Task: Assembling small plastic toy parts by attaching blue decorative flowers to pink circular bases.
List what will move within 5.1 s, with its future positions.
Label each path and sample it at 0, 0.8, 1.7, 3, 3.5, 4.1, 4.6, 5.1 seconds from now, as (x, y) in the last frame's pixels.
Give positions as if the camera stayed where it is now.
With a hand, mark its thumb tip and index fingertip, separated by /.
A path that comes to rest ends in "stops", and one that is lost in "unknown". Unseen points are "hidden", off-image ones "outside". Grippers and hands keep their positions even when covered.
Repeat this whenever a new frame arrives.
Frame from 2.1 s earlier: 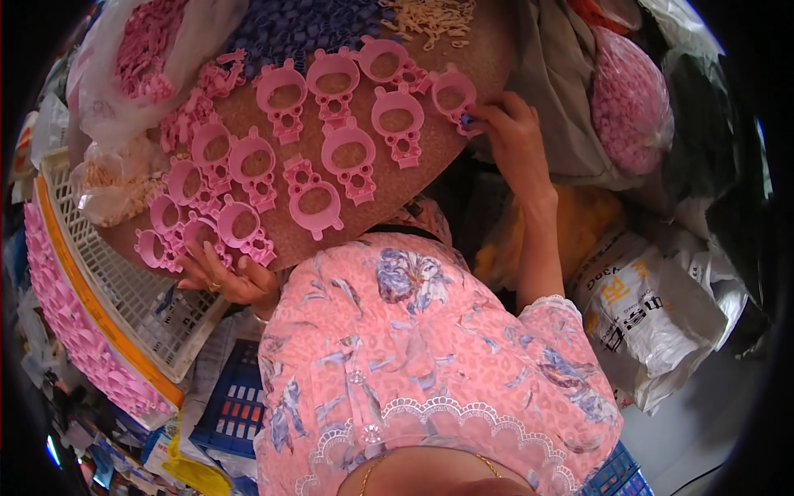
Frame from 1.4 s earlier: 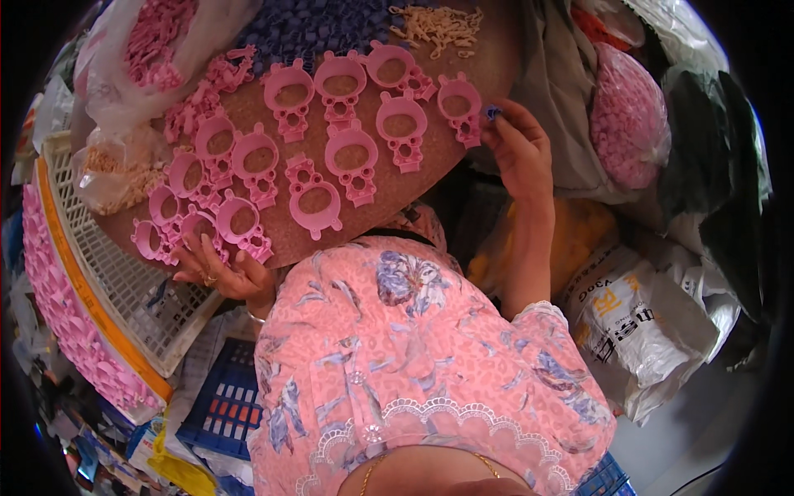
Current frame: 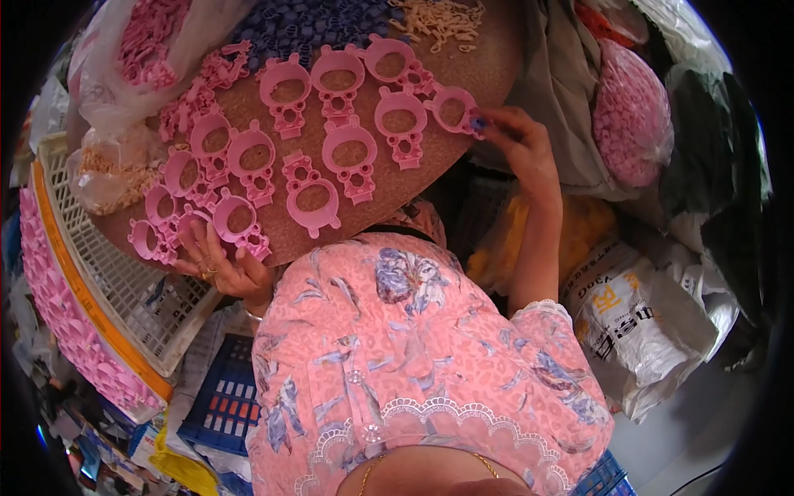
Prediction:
left hand: (236, 246)/(207, 221) (236, 245)/(213, 218) (242, 244)/(220, 219) (240, 244)/(221, 216) stops
right hand: (488, 133)/(480, 115) (468, 122)/(475, 114) (434, 45)/(420, 34) (427, 69)/(425, 59) (437, 80)/(423, 61) (451, 80)/(415, 65) (425, 52)/(429, 47) (423, 42)/(435, 43)

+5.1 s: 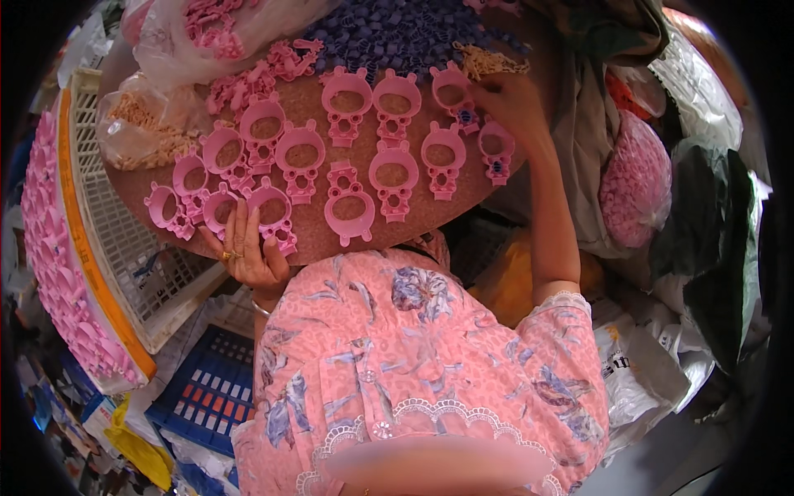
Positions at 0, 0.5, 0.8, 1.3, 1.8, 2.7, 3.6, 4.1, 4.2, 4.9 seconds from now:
pink ring base with ears: (454, 95) (456, 86) (461, 71) (474, 71) (472, 62) (487, 81) (478, 82) stops
small blue plastic flower: (465, 117) (466, 108) (464, 95) (473, 92) (484, 88) (487, 105) stops
small blue plastic flower: hidden hidden hidden hidden hidden hidden hidden (449, 140) (449, 165) (443, 174)
left hand: (264, 234)/(253, 205) (257, 233)/(244, 202) (441, 106)/(425, 82) (477, 99)/(473, 82) (468, 75)/(475, 70) (479, 93)/(485, 82) (252, 236)/(236, 219) (259, 232)/(246, 216) (261, 229)/(249, 214) (267, 229)/(255, 214)
right hand: (471, 86)/(479, 89) (467, 82)/(478, 89) (477, 74)/(487, 83) (495, 79)/(501, 86) (498, 91)/(501, 79) (511, 81)/(516, 71) (441, 81)/(437, 68) (478, 153)/(461, 143) (477, 170)/(459, 163) (471, 160)/(473, 150)

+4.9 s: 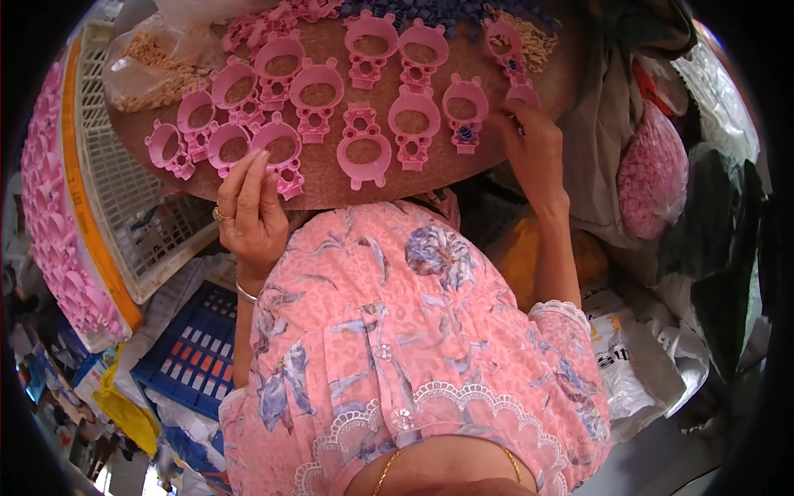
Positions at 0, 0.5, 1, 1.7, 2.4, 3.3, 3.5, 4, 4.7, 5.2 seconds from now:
pink ring base with ears: (465, 112) (466, 96) (482, 89) (485, 87) (469, 90) (462, 93) (468, 94) (470, 113) stops
small blue plastic flower: (465, 133) (457, 120) (473, 126) (467, 118) (448, 119) (439, 123) (447, 122) (474, 132) stops
small blue plastic flower: hidden hidden hidden hidden hidden hidden hidden hidden (445, 37) (415, 75)
left hand: (274, 169)/(263, 150) (447, 162)/(469, 138) (445, 154)/(468, 134) (437, 147)/(474, 122) (449, 129)/(443, 104) (441, 126)/(424, 87) (443, 126)/(431, 94) (376, 129)/(378, 109) (359, 122)/(361, 109) (371, 121)/(373, 109)
right hand: (495, 121)/(498, 112) (483, 80)/(494, 75) (494, 82)/(502, 73) (500, 81)/(511, 73) (489, 82)/(499, 72) (486, 86)/(494, 74) (491, 87)/(499, 76) (488, 92)/(491, 77) (459, 49)/(456, 36) (433, 76)/(427, 63)

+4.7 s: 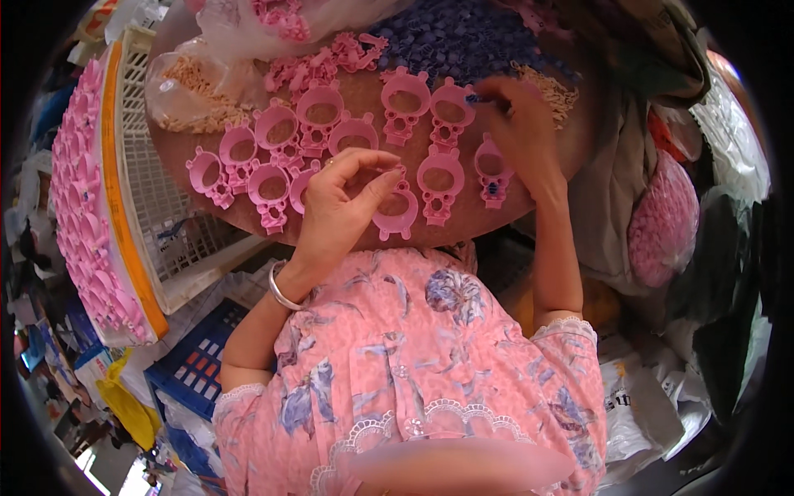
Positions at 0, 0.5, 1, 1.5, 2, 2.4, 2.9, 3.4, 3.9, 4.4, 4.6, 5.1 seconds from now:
pink ring base with ears: (450, 113) (450, 113) (450, 113) (463, 97) (450, 85) (456, 102) (469, 113) (490, 101) (454, 112) stops
small blue plastic flower: (473, 98) (443, 133) (449, 132) (462, 128) (451, 120) (448, 132) (460, 143) (486, 126) (463, 130) stops
left hand: (391, 176)/(393, 164) (402, 177)/(404, 164) (408, 160)/(406, 145) (435, 114)/(433, 105) (432, 108)/(445, 94) (431, 114)/(445, 106) (440, 120)/(460, 115) (425, 120)/(433, 113) (396, 145)/(413, 135) (377, 140)/(389, 131) (360, 128)/(374, 119) (349, 130)/(362, 120)
right hand: (485, 107)/(483, 94) (460, 132)/(455, 119) (481, 106)/(485, 98) (488, 85)/(496, 79) (467, 125)/(465, 105) (475, 135)/(456, 113) (475, 125)/(476, 102) (505, 88)/(509, 84) (497, 87)/(500, 79) (479, 82)/(472, 69) (434, 110)/(407, 97) (440, 123)/(406, 101)

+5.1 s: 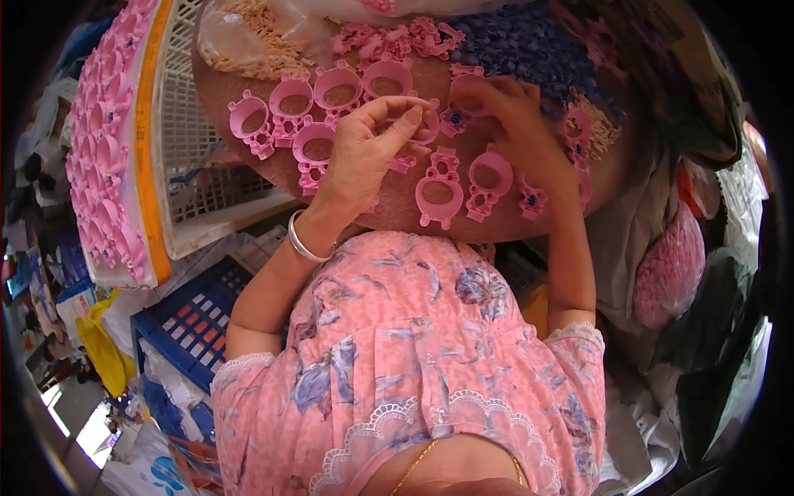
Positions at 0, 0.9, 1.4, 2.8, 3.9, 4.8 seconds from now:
pink ring base with ears: (463, 99) (481, 82) (484, 94) (466, 94) stops
small blue plastic flower: (455, 118) (462, 100) (463, 118) (457, 112) stops
small blue plastic flower: hidden hidden hidden (494, 175) (490, 190) (481, 193)
left hand: (415, 110)/(427, 104) (444, 91)/(439, 78) (464, 111)/(461, 93) (427, 194)/(433, 171) (457, 191)/(465, 172) (491, 145)/(493, 131)
right hand: (493, 126)/(468, 97) (505, 63)/(512, 61) (512, 74)/(519, 64) (508, 173)/(503, 160) (495, 193)/(496, 188) (494, 193)/(494, 183)

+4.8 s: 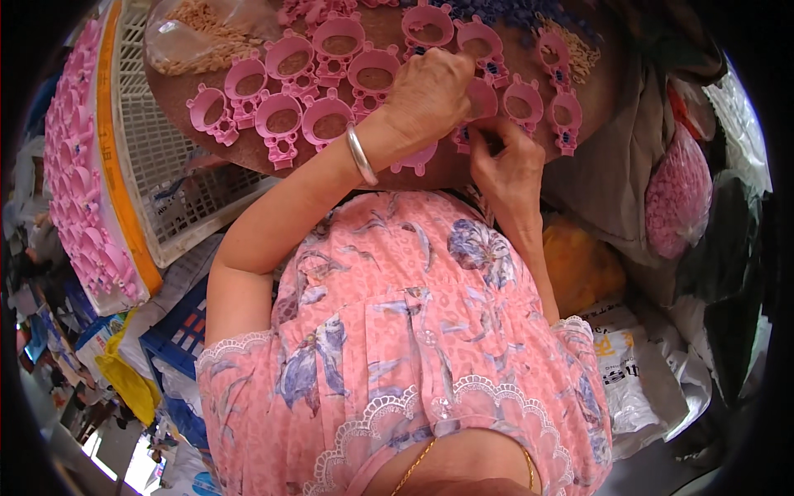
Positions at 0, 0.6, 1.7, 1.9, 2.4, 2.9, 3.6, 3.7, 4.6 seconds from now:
pink ring base with ears: (476, 109) (475, 106) (463, 98) stops
small blue plastic flower: hidden hidden hidden hidden hidden hidden (424, 123) (423, 114) (476, 109)
left hand: (464, 82)/(464, 68) (457, 72)/(451, 64) (447, 83)/(435, 77) (412, 69)/(394, 56) (345, 124)/(339, 106) (356, 129)/(351, 109) (366, 129)/(356, 111) (383, 137)/(370, 121) (392, 121)/(398, 117)
right hand: (478, 132)/(476, 122) (466, 130)/(495, 99) (538, 50)/(542, 44) (530, 38)/(533, 34) (530, 48)/(526, 37) (495, 27)/(495, 22) (436, 131)/(427, 115) (437, 120)/(428, 104) (485, 116)/(483, 93)

